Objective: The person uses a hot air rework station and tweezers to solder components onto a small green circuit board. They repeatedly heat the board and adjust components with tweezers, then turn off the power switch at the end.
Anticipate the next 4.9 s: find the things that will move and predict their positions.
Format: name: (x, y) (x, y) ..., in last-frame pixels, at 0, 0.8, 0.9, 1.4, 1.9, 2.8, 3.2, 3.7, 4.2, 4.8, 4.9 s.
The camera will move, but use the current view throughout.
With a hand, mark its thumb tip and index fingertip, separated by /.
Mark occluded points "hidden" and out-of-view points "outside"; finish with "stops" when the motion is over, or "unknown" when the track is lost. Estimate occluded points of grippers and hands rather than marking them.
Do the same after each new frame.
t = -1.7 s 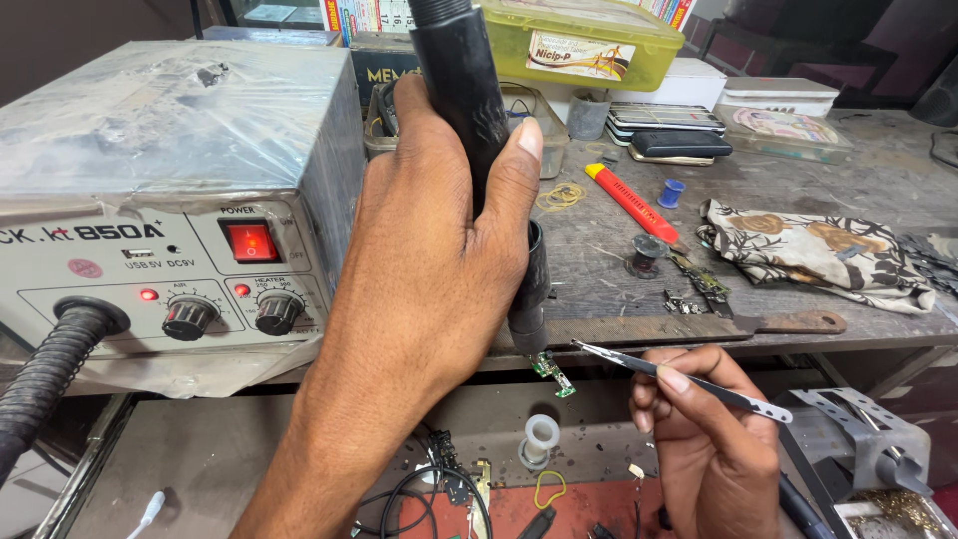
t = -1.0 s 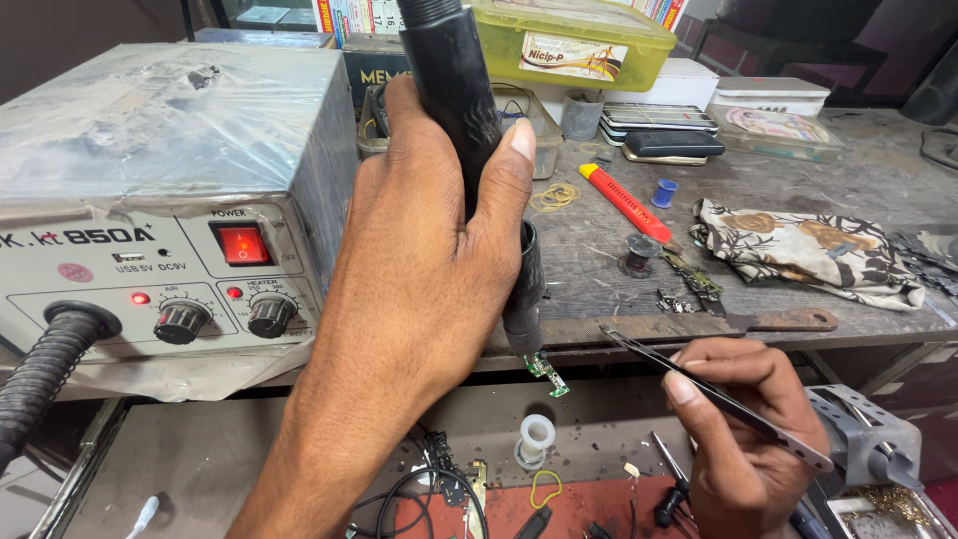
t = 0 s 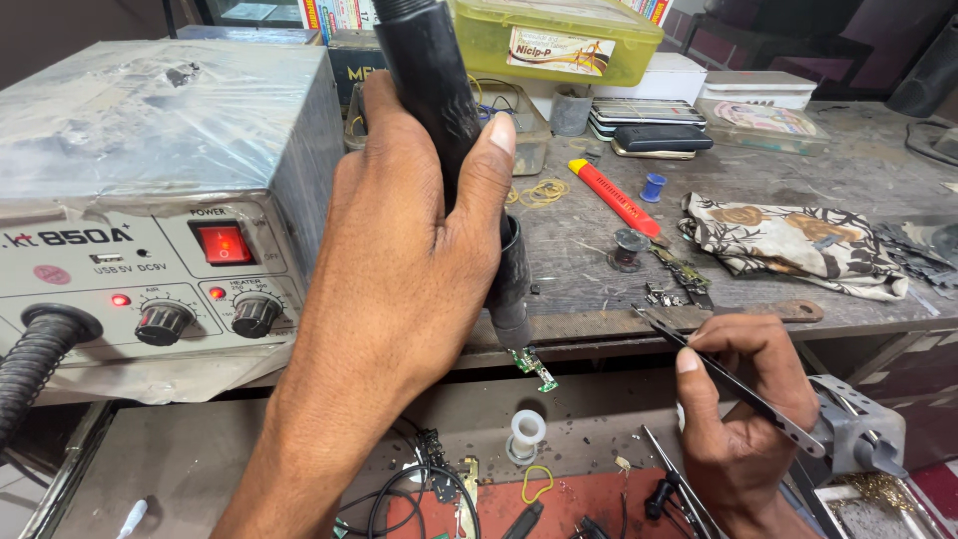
metal tweezers: (732, 383) (716, 386) (705, 381) (682, 391) (695, 396) (663, 409) (669, 426) (655, 429) (654, 425) (645, 425) (645, 426)
right hand: (689, 351)/(705, 350) (673, 359)/(688, 351) (662, 356)/(678, 347) (638, 370)/(657, 349) (655, 385)/(675, 363) (627, 393)/(650, 376) (627, 406)/(650, 396) (617, 412)/(633, 403) (617, 410)/(631, 400) (606, 411)/(624, 399) (604, 412)/(622, 400)

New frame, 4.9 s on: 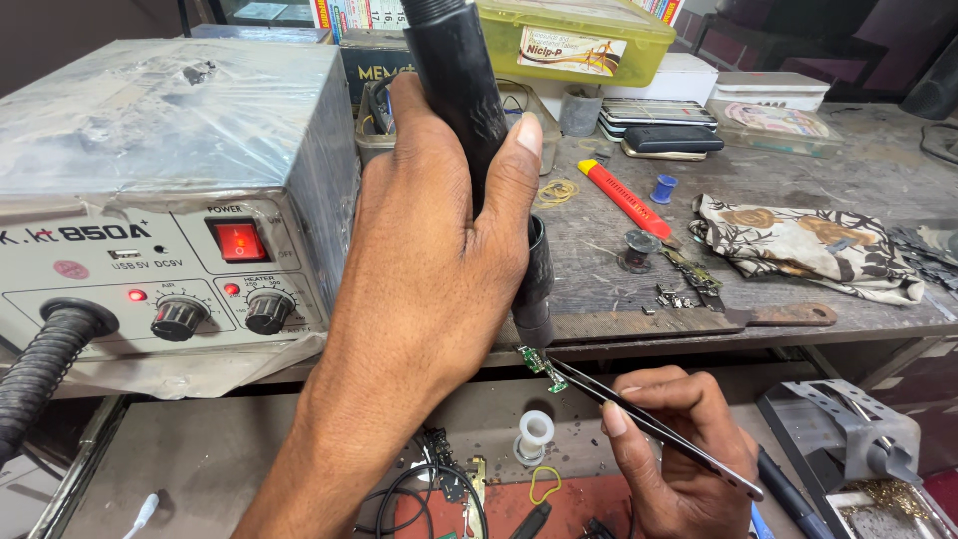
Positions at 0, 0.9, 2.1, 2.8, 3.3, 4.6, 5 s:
black hot air gun handpiece: (485, 154) (481, 158) (477, 154) (475, 151) (471, 148) (468, 150) (459, 148)
metal tweezers: (656, 427) (649, 433) (655, 429) (655, 432) (655, 433) (694, 426) (697, 423)
left hand: (527, 119)/(473, 98) (522, 127)/(473, 122) (521, 122)/(472, 117) (524, 121)/(472, 113) (518, 122)/(467, 107) (511, 127)/(456, 119) (501, 118)/(448, 94)
right hand: (614, 412)/(633, 400) (611, 411)/(629, 404) (616, 410)/(634, 402) (614, 409)/(634, 403) (614, 411)/(632, 407) (654, 406)/(671, 395) (652, 403)/(673, 394)

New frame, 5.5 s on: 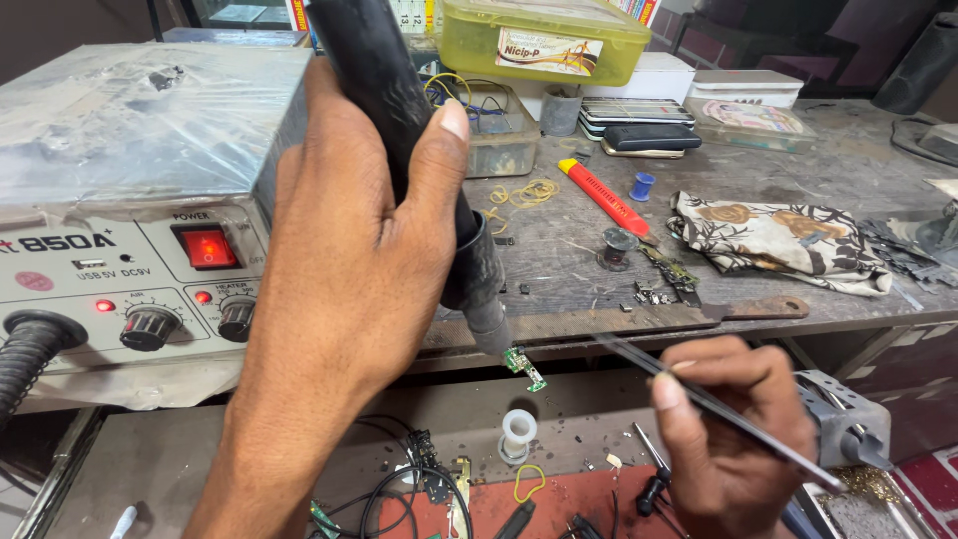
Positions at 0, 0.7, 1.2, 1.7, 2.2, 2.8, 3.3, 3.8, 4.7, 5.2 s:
black hot air gun handpiece: (407, 145) (409, 135) (373, 125) (370, 127) (374, 125) (372, 122) (379, 126) (363, 112) (363, 113) (372, 112)
metal tweezers: (718, 409) (827, 298) (791, 274) (733, 287) (746, 285) (731, 285) (728, 285) (717, 290) (702, 287) (688, 320)
left hand: (446, 120)/(403, 91) (458, 101)/(395, 84) (428, 100)/(380, 82) (423, 101)/(380, 82) (425, 100)/(391, 76) (425, 100)/(381, 53) (433, 104)/(379, 65) (419, 88)/(390, 87) (419, 82)/(374, 51) (422, 85)/(381, 55)
right hand: (671, 381)/(697, 375) (778, 277)/(797, 274) (752, 270)/(750, 266) (702, 291)/(700, 281) (711, 282)/(709, 286) (701, 284)/(701, 287) (693, 285)/(693, 287) (683, 293)/(690, 278) (678, 294)/(675, 287) (659, 315)/(670, 301)

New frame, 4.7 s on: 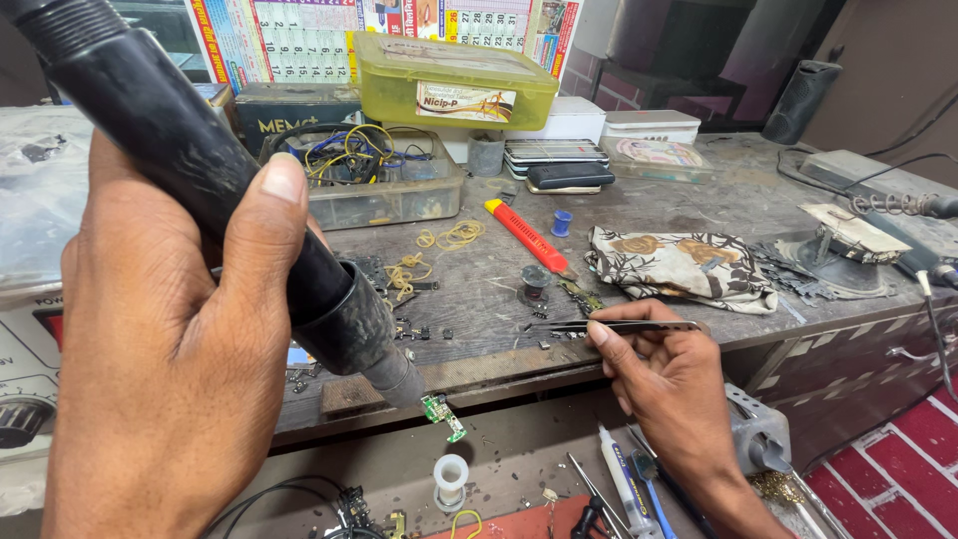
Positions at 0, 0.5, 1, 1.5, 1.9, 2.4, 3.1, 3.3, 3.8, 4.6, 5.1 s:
black hot air gun handpiece: (228, 202) (236, 202) (241, 206) (243, 209) (245, 203) (256, 205) (258, 205) (254, 208) (260, 208) (251, 210) (250, 206)
metal tweezers: (617, 325) (600, 362) (546, 410) (576, 417) (603, 330) (602, 305) (591, 305) (595, 318) (574, 419) (605, 349) (601, 352)
tiny metal connector: hidden (518, 324) (510, 339) (509, 341) (509, 341) (509, 341) (510, 340) (507, 337) (502, 365) stops
left hand: (280, 172)/(242, 140) (282, 176)/(247, 144) (292, 179)/(248, 147) (292, 181)/(248, 155) (295, 172)/(249, 148) (303, 177)/(264, 158) (301, 174)/(259, 164) (303, 178)/(259, 159) (305, 178)/(264, 170) (296, 182)/(257, 184) (294, 178)/(253, 179)
right hand: (595, 333)/(594, 326) (574, 358)/(583, 344) (539, 415)/(541, 383) (553, 401)/(561, 381) (586, 348)/(582, 327) (588, 316)/(578, 320) (576, 316)/(567, 316) (575, 336)/(570, 318) (551, 417)/(554, 390) (588, 358)/(579, 347) (578, 362)/(576, 351)

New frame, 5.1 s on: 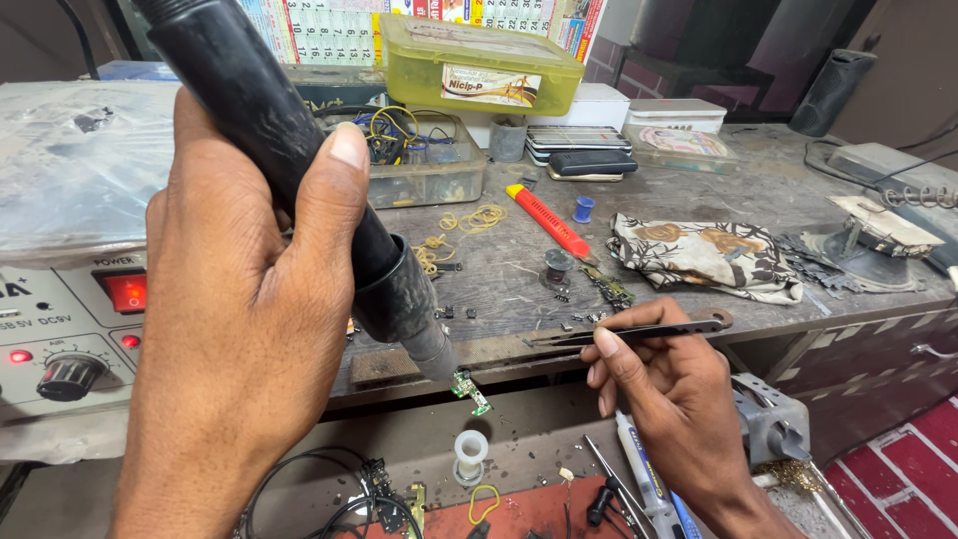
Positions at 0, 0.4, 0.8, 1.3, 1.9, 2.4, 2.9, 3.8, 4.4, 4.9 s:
black hot air gun handpiece: (304, 171) (305, 172) (305, 171) (306, 173) (301, 171) (300, 169) (287, 172) stops
metal tweezers: (629, 334) (628, 335) (631, 336) (634, 334) (629, 342) (625, 287) (624, 280) (618, 280) (609, 274) (596, 276)
left hand: (348, 143)/(305, 145) (348, 144)/(310, 146) (345, 137)/(306, 131) (348, 140)/(305, 148) (340, 137)/(300, 123) (339, 135)/(300, 128) (328, 136)/(283, 105) (325, 136)/(290, 120) (328, 139)/(290, 103) (322, 136)/(286, 106)
right hand: (605, 343)/(603, 333) (607, 342)/(603, 334) (608, 343)/(604, 336) (619, 341)/(615, 336) (606, 350)/(604, 341) (621, 305)/(605, 293) (624, 295)/(604, 283) (621, 290)/(600, 284) (612, 285)/(591, 281) (599, 286)/(575, 282)

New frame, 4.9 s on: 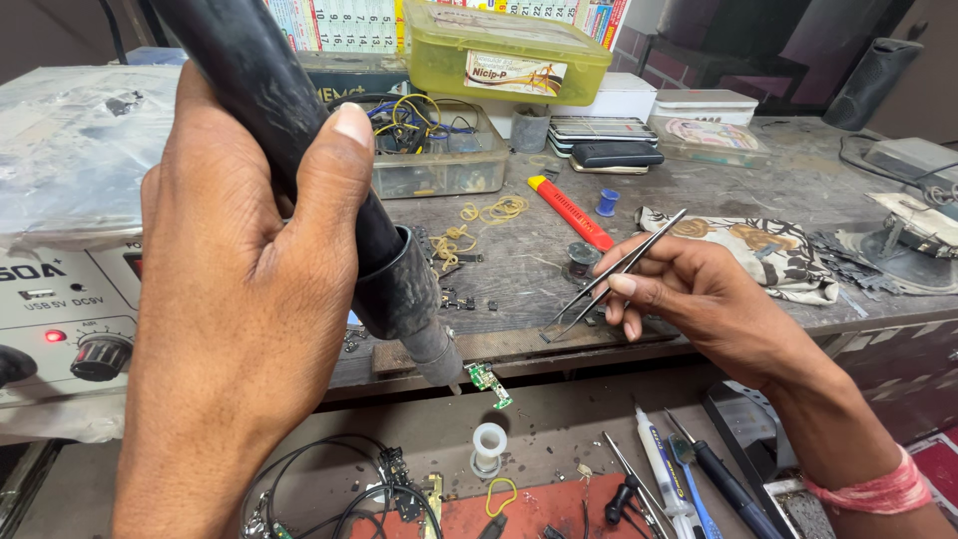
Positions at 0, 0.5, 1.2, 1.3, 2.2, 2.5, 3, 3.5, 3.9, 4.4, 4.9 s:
metal tweezers: (620, 271) (612, 269) (622, 277) (622, 277) (625, 275) (624, 276) (623, 277) (618, 295) (585, 306) (568, 307) (566, 304)
tiny metal connector: (546, 337) (546, 337) (547, 337) (547, 337) (546, 337) (549, 338) (548, 336) (535, 356) (508, 380) (498, 388) (498, 386)
right hand: (623, 281)/(597, 276) (615, 278)/(592, 274) (619, 288)/(598, 281) (621, 287)/(598, 282) (622, 288)/(601, 281) (624, 288)/(604, 283) (621, 288)/(600, 285) (620, 304)/(598, 296) (587, 320)/(564, 314) (568, 324)/(548, 319) (566, 320)/(547, 315)

